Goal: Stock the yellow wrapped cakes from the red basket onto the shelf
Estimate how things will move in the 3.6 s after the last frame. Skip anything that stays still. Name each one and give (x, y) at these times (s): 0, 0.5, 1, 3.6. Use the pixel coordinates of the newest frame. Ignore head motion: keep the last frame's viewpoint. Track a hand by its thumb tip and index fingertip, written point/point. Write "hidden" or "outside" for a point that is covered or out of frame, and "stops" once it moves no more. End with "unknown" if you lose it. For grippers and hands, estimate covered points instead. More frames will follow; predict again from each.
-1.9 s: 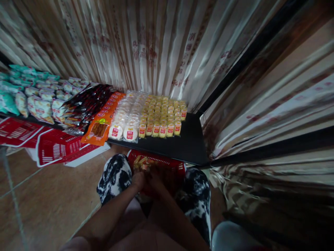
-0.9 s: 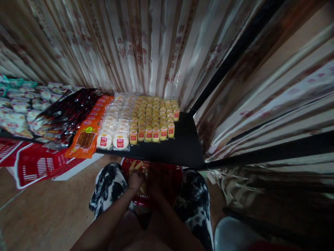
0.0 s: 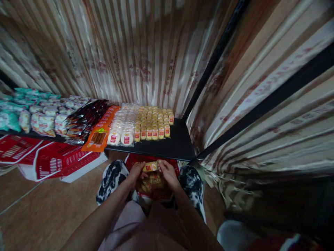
yellow wrapped cake: (150, 167) (162, 160) (177, 145) (172, 122)
left hand: (146, 161)/(146, 167) (155, 161)/(160, 164) (171, 148)/(173, 147) unknown
right hand: (159, 161)/(157, 164) (162, 161)/(161, 161) (178, 148)/(177, 146) (179, 141)/(177, 135)

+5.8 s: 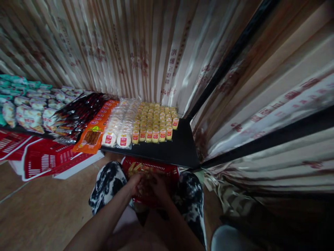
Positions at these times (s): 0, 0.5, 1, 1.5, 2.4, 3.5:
yellow wrapped cake: (147, 177) (153, 178) (164, 170) (181, 154) (181, 126) (177, 125)
right hand: (151, 181)/(148, 173) (156, 175)/(154, 172) (166, 171)/(165, 165) (181, 157)/(180, 151) (181, 131)/(181, 127) (177, 132)/(178, 126)

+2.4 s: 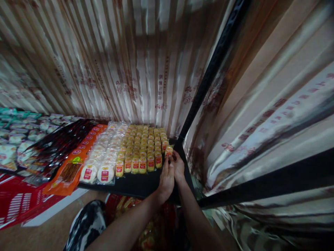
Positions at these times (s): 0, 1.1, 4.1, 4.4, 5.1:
left hand: (170, 165)/(169, 158) (169, 163)/(168, 156) (131, 222)/(137, 213) (132, 217)/(133, 201) (133, 223)/(138, 198)
right hand: (170, 156)/(170, 150) (167, 157)/(168, 149) (141, 231)/(137, 217) (139, 227)/(139, 221) (144, 230)/(144, 214)

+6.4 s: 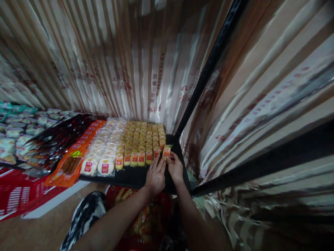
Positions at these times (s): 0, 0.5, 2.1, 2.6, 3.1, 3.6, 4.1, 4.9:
yellow wrapped cake: hidden hidden hidden hidden hidden (135, 214) (149, 201) (165, 157)
left hand: (162, 176)/(167, 162) (161, 173)/(164, 161) (119, 219)/(121, 209) unknown
right hand: (168, 156)/(169, 153) (165, 154)/(166, 149) (129, 229)/(127, 232) (132, 222)/(129, 224) (130, 218)/(130, 210) (138, 217)/(136, 208) (150, 203)/(149, 193) (165, 160)/(166, 156)

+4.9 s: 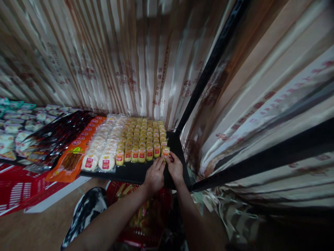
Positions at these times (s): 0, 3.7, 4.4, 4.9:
yellow wrapped cake: hidden (135, 199) (164, 162) (176, 130)
right hand: (166, 156)/(167, 152) (134, 203)/(135, 197) (165, 168)/(165, 161) (177, 135)/(178, 130)

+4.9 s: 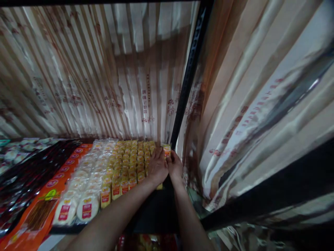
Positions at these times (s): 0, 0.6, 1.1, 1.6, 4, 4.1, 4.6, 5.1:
yellow wrapped cake: (166, 152) (160, 147) stops
yellow wrapped cake: hidden hidden hidden hidden outside outside outside (157, 248)
left hand: (164, 161)/(164, 152) (163, 158)/(163, 153) (163, 159)/(162, 153) (165, 177)/(168, 168) outside/(124, 241) outside/(124, 240) outside (150, 232)/(152, 224)
right hand: (169, 157)/(169, 150) (162, 151)/(163, 151) (161, 153)/(161, 151) (167, 160)/(166, 156) unknown

